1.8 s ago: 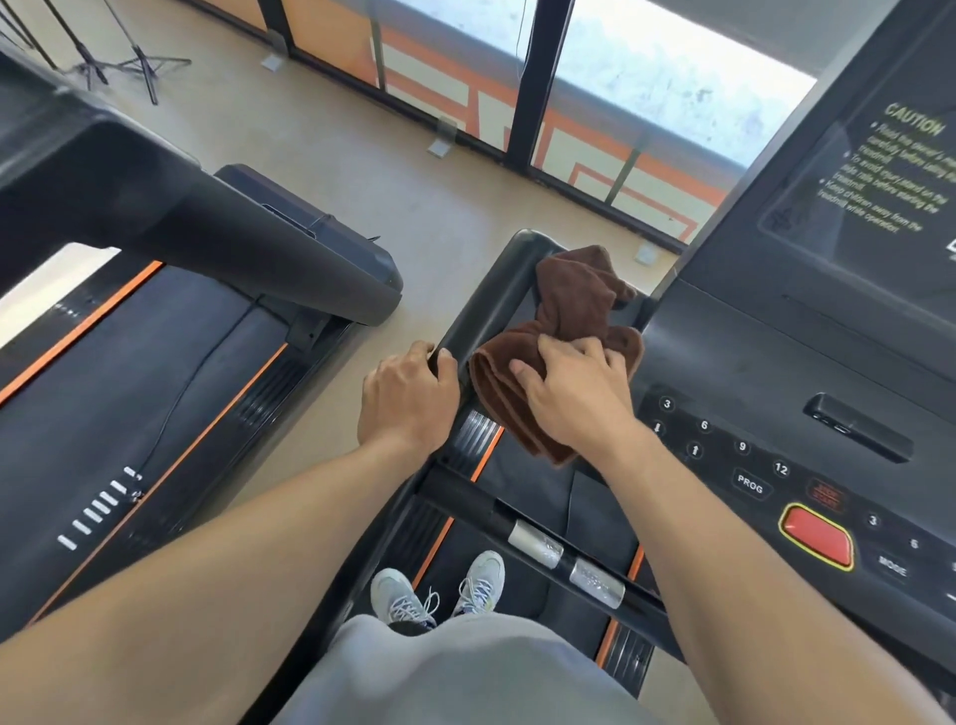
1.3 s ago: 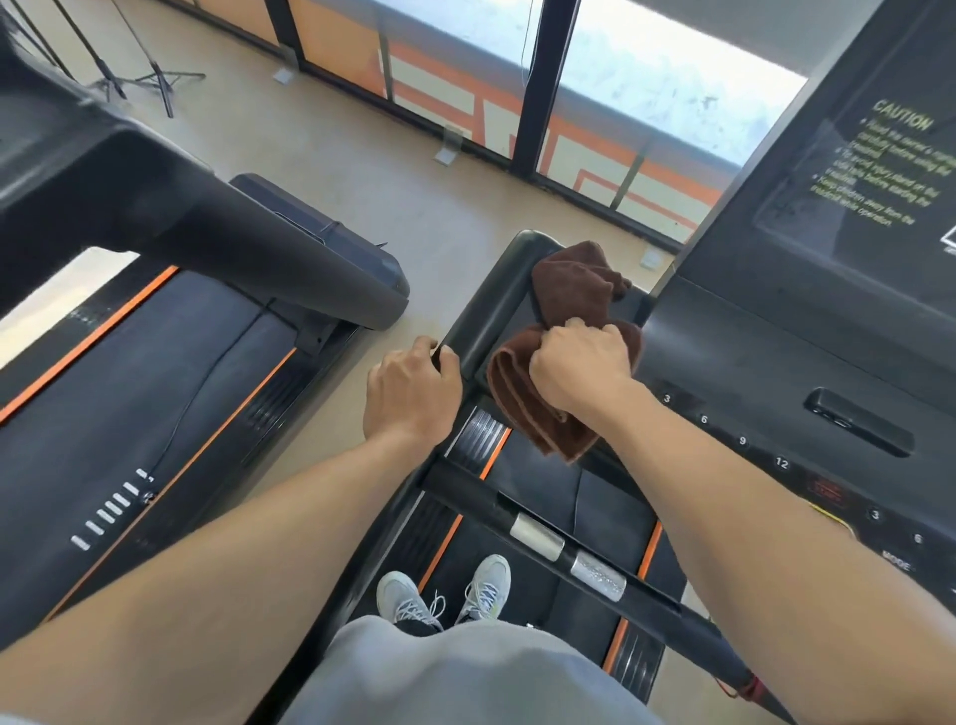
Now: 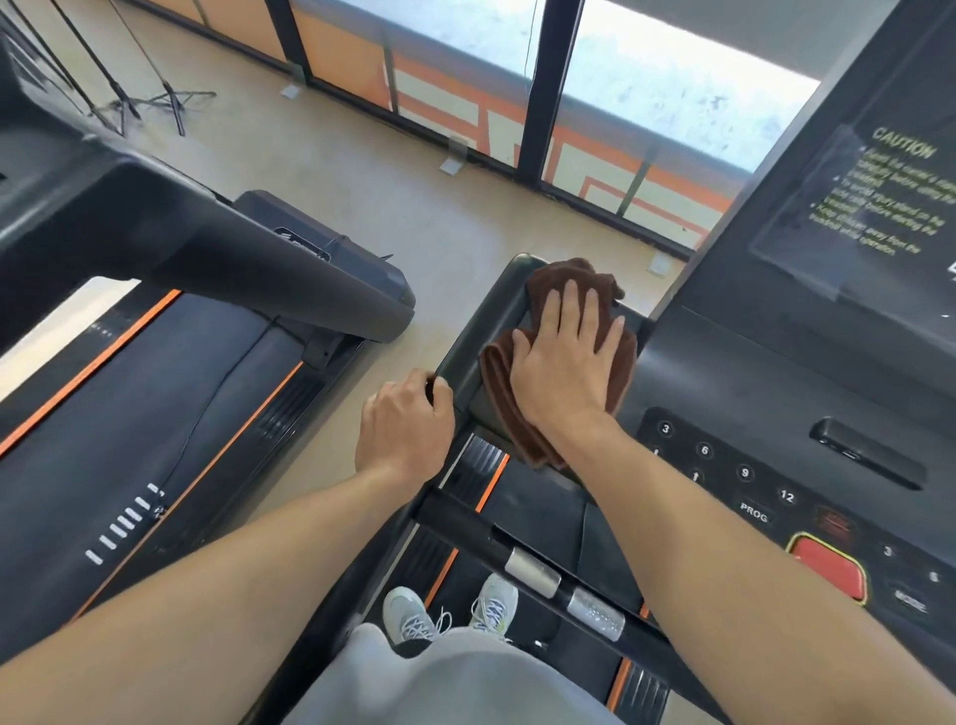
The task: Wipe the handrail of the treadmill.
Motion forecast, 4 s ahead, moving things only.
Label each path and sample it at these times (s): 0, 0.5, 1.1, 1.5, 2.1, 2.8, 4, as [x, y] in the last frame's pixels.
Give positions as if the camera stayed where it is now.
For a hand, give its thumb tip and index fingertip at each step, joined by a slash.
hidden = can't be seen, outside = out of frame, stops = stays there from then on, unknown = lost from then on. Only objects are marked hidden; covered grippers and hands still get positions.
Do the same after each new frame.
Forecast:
brown cleaning cloth: [559, 356] [564, 291] [526, 321] [491, 384] [466, 504] [456, 525] [612, 638]
left hand: [433, 376]/[440, 399] [435, 376]/[438, 396] [430, 375]/[437, 409] [417, 384]/[435, 402] [353, 501]/[365, 509] [356, 496]/[359, 513] [551, 592]/[526, 533]
right hand: [523, 327]/[560, 292] [546, 217]/[553, 250] [476, 339]/[520, 290] [472, 430]/[471, 414] [429, 546]/[445, 458] [418, 545]/[469, 484] [620, 661]/[628, 599]

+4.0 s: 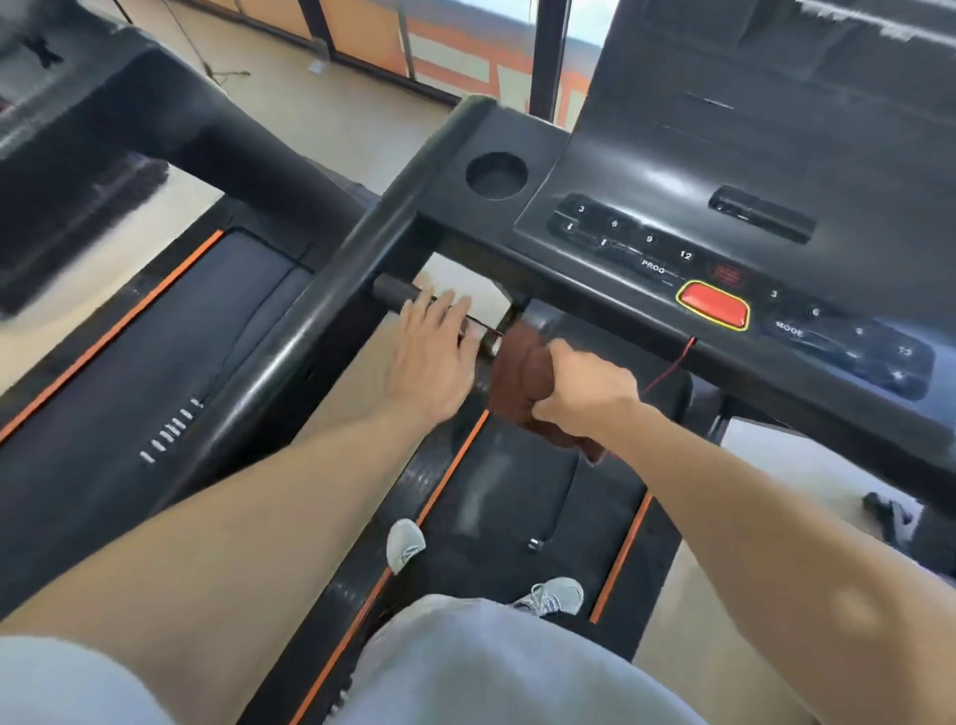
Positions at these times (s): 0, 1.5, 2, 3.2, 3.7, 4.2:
brown cleaning cloth: [535, 389] [408, 307] [545, 385] [407, 297] [553, 384] [614, 380]
left hand: [473, 327]/[461, 299] [369, 281]/[372, 252] [477, 315]/[485, 299] [372, 260]/[376, 240] [540, 315]/[491, 337] [605, 368]/[587, 391]
right hand: [539, 402]/[551, 361] [390, 320]/[421, 288] [549, 414]/[562, 377] [404, 315]/[417, 268] [560, 427]/[578, 367] [559, 449]/[591, 408]

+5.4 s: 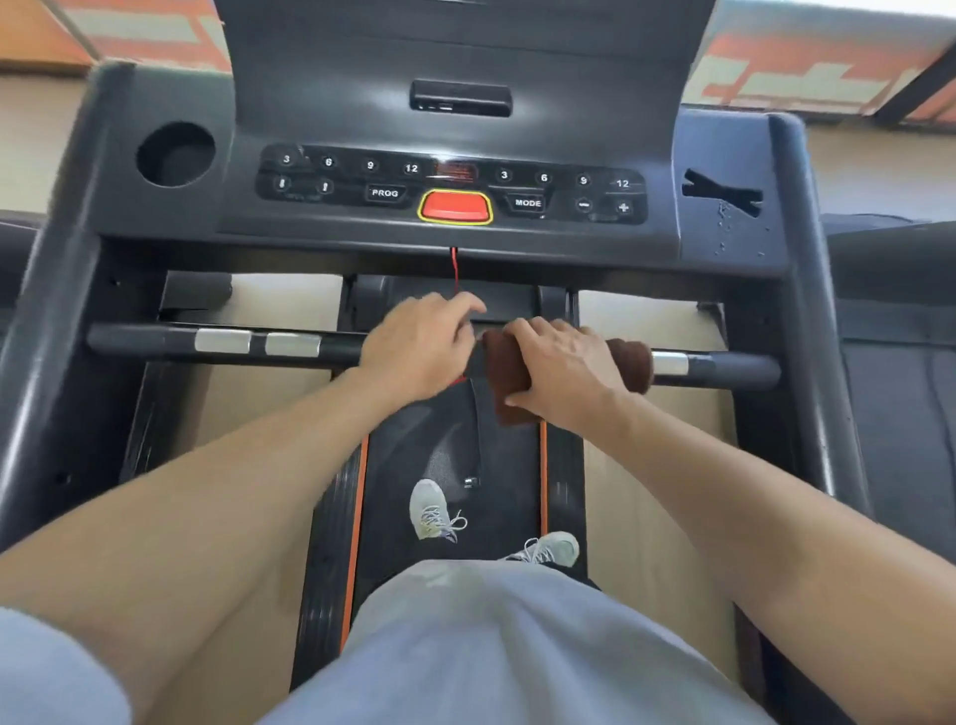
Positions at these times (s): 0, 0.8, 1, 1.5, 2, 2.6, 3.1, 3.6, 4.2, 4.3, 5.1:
brown cleaning cloth: [560, 374] [583, 368] [691, 379] [543, 368] [589, 378] [542, 369] [624, 376] [650, 373] [727, 364] [730, 366] [749, 537]
left hand: [466, 322]/[479, 303] [465, 314]/[461, 328] [465, 310]/[455, 331] [457, 303]/[453, 320] [453, 306]/[448, 329] [456, 308]/[450, 329] [454, 308]/[447, 333] [462, 306]/[452, 338] [594, 292]/[583, 303] [584, 284]/[580, 285] [728, 479]/[722, 492]
right hand: [506, 395]/[513, 332] [551, 394]/[564, 352] [661, 398]/[673, 356] [508, 380]/[508, 337] [540, 346]/[554, 303] [515, 401]/[527, 352] [594, 394]/[601, 359] [620, 388]/[629, 347] [747, 400]/[710, 349] [751, 412]/[718, 352] [840, 639]/[745, 567]

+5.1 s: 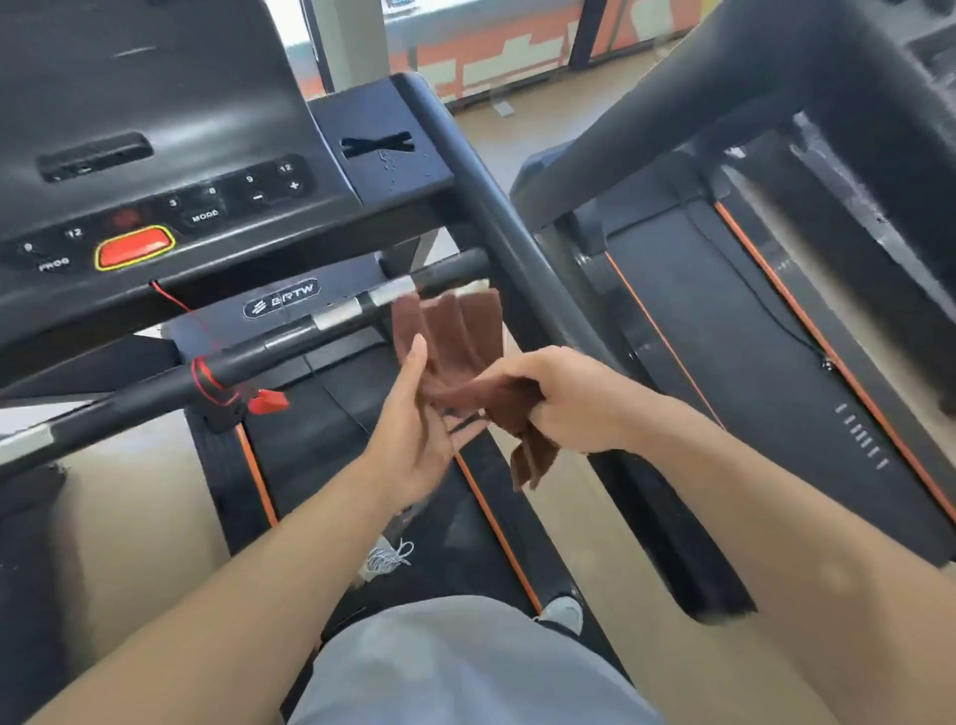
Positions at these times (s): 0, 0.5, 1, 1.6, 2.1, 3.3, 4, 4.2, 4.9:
brown cleaning cloth: [475, 374] [705, 461] [672, 494] [581, 381] [505, 258] [689, 540] [650, 468] [606, 396] [453, 189]
left hand: [428, 338]/[469, 359] [598, 442]/[601, 404] [667, 516]/[690, 510] [565, 400]/[602, 398] [493, 255]/[523, 275] [686, 584]/[691, 551] [666, 485]/[637, 462] [642, 400]/[590, 370] [405, 160]/[406, 140]
right hand: [556, 404]/[472, 394] [876, 482]/[782, 451] [681, 521]/[679, 481] [562, 402]/[618, 335] [486, 262]/[532, 224] [688, 581]/[725, 493] [657, 485]/[681, 433] [621, 401]/[635, 371] [460, 173]/[481, 142]

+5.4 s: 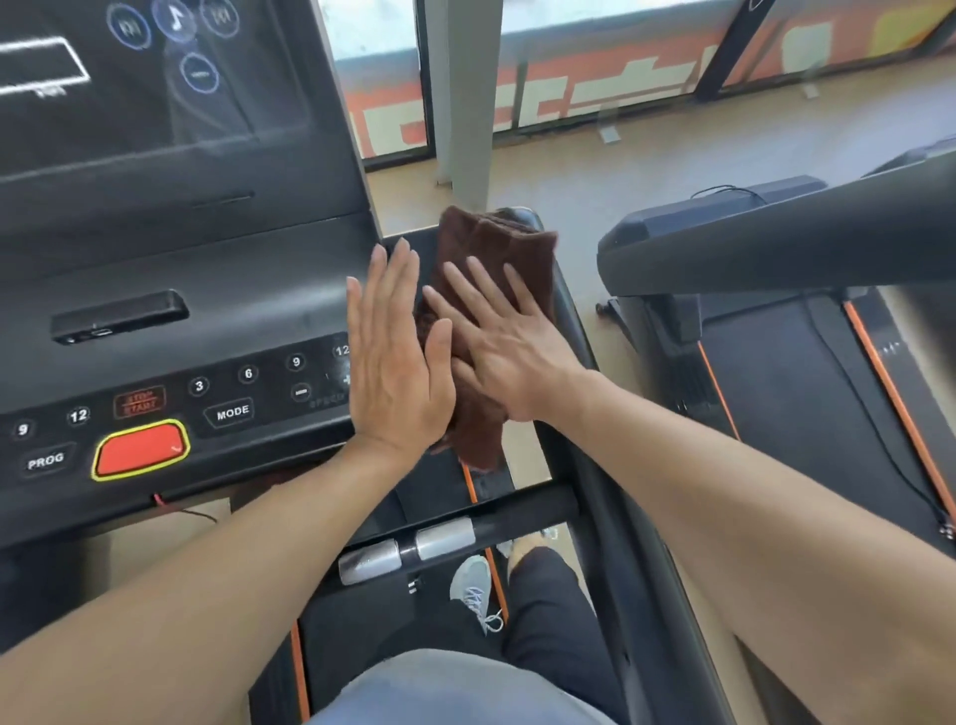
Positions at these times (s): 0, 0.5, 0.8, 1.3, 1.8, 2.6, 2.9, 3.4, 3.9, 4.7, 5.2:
brown cleaning cloth: [487, 321] [478, 269] [488, 339] [480, 271] [482, 314] [511, 318] [520, 349] [491, 301] [569, 371] [519, 373] [580, 449]
left hand: [435, 309]/[403, 250] [453, 310]/[397, 250] [476, 324]/[409, 250] [465, 311]/[407, 255] [479, 332]/[407, 255] [474, 327]/[404, 255] [482, 334]/[408, 255] [493, 337]/[411, 259] [505, 337]/[443, 274] [509, 344]/[449, 288] [490, 353]/[463, 313]
right hand: [444, 353]/[436, 288] [428, 292]/[418, 238] [467, 376]/[437, 324] [500, 248]/[509, 202] [456, 363]/[422, 315] [546, 330]/[536, 269] [494, 416]/[477, 352] [459, 308]/[448, 253] [600, 368]/[585, 380] [540, 408]/[525, 315] [576, 473]/[600, 428]

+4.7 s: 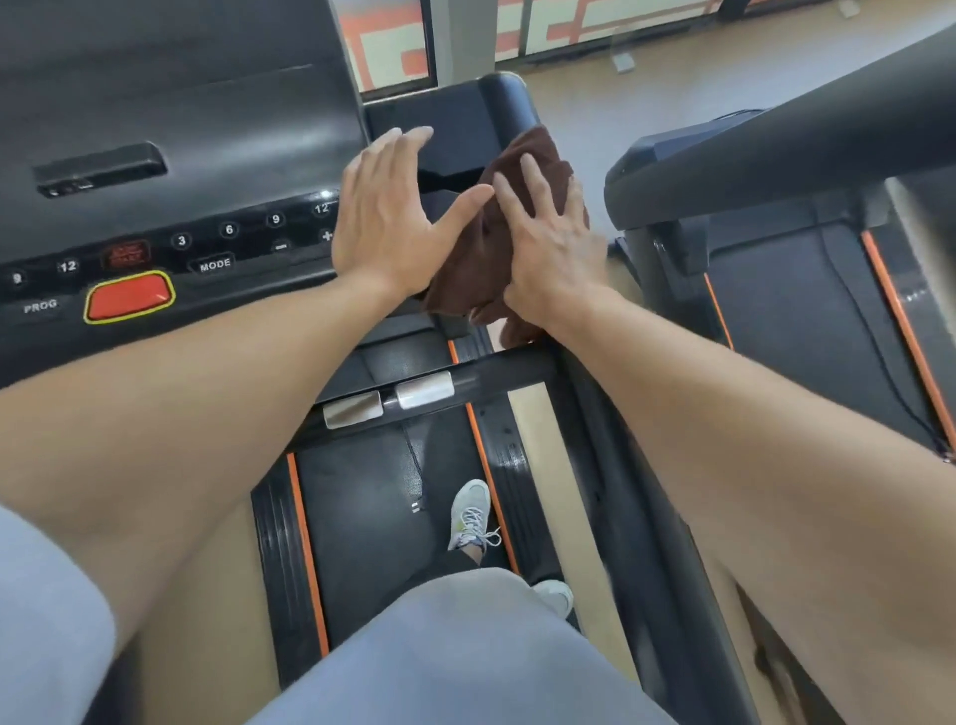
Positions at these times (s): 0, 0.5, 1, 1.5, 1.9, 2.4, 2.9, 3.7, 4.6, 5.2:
brown cleaning cloth: [500, 239] [558, 306] [625, 561] outside outside outside outside outside outside outside
left hand: [481, 180]/[425, 138] [456, 167]/[436, 151] [623, 637]/[640, 583] outside outside outside outside outside outside outside
right hand: [522, 277]/[505, 175] [551, 322]/[580, 291] [612, 606]/[692, 492] outside outside outside outside outside outside outside

